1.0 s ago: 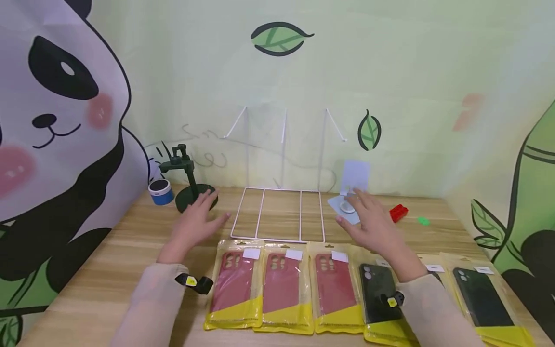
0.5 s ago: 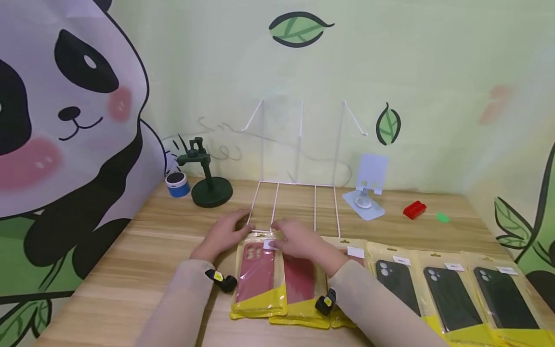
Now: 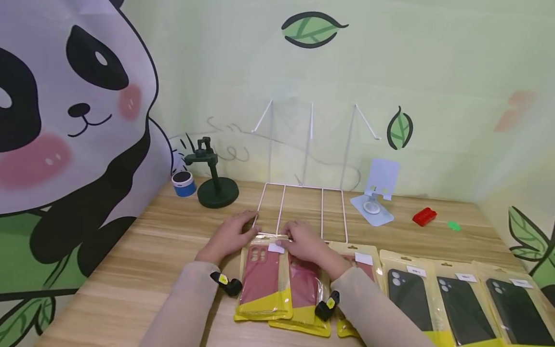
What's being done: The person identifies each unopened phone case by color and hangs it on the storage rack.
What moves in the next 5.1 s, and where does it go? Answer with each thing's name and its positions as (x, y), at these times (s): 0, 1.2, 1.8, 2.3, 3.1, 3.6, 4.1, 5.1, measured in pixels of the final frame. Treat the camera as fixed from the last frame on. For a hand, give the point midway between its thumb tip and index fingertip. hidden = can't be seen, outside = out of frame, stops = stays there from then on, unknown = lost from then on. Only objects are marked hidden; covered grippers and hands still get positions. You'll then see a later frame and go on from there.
red phone case in yellow pouch: (264, 277) (265, 277) (313, 224) (316, 176) (312, 154) (317, 158) (311, 160) (311, 160)
red phone case in yellow pouch: (304, 288) (304, 288) (304, 288) (304, 288) (304, 288) (304, 288) (298, 287) (294, 294)
right hand: (278, 234) (279, 229) (323, 188) (326, 142) (330, 138) (332, 164) (303, 244) (303, 256)

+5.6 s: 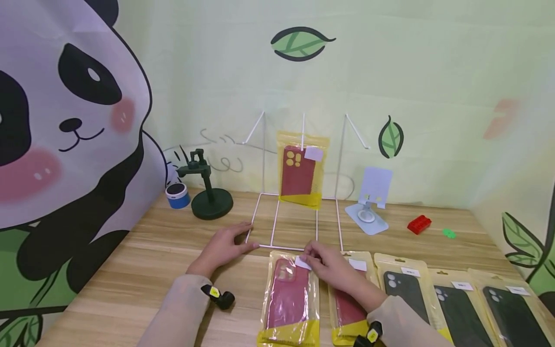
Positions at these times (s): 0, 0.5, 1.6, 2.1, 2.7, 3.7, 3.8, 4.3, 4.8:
red phone case in yellow pouch: (290, 298) (290, 298) (293, 298) (294, 277) (299, 194) (297, 165) (298, 165) (299, 170) (303, 169)
right hand: (298, 252) (296, 247) (298, 248) (299, 227) (310, 154) (314, 150) (313, 150) (315, 149) (318, 147)

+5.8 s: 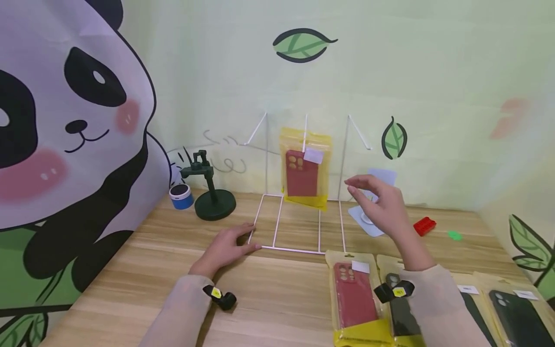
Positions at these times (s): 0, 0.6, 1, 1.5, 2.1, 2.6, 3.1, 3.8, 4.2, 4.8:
red phone case in yellow pouch: (356, 298) (356, 298) (359, 301) (359, 301) (358, 298) (354, 286) (353, 266) (324, 246) (298, 218) (305, 196)
right hand: (340, 185) (351, 237) (352, 251) (359, 259) (360, 254) (360, 240) (363, 225) (339, 211) (321, 178) (323, 162)

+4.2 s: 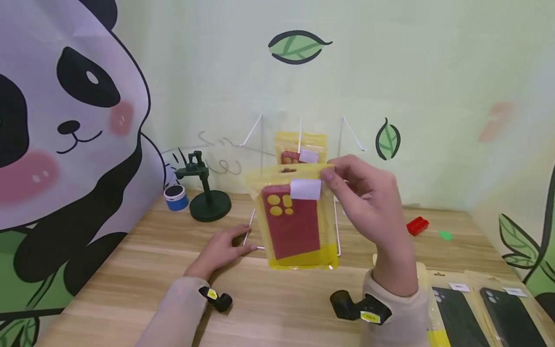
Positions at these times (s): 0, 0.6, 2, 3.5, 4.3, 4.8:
red phone case in yellow pouch: (294, 218) (300, 196) (298, 187) stops
right hand: (316, 178) (319, 162) (316, 162) (351, 177) (378, 212) (386, 243)

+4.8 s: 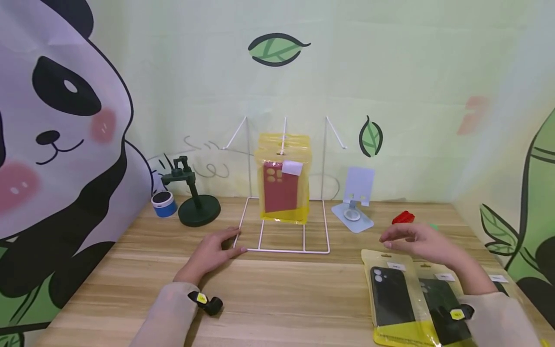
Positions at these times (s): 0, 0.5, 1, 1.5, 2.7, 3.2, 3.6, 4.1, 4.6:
black phone case in yellow pouch: (393, 296) (392, 296) (393, 295) (389, 280) (381, 189) (357, 187) (353, 188) (343, 180) (337, 177)
right hand: (372, 238) (382, 256) (385, 257) (380, 236) (390, 153) (358, 151) (354, 152) (350, 153) (349, 153)

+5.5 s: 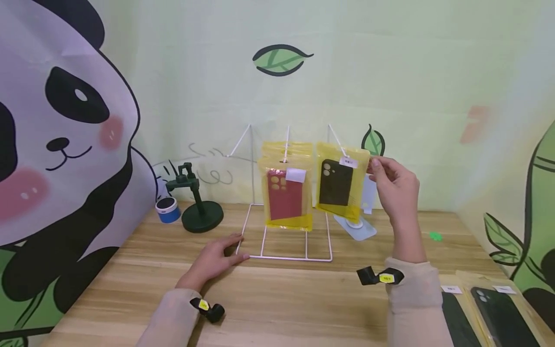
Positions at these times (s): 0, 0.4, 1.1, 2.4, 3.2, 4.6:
black phone case in yellow pouch: (455, 318) (455, 318) (457, 327) (373, 300) (404, 237) (351, 204)
right hand: (360, 161) (369, 175) (419, 270) (358, 250) (375, 177) (351, 157)

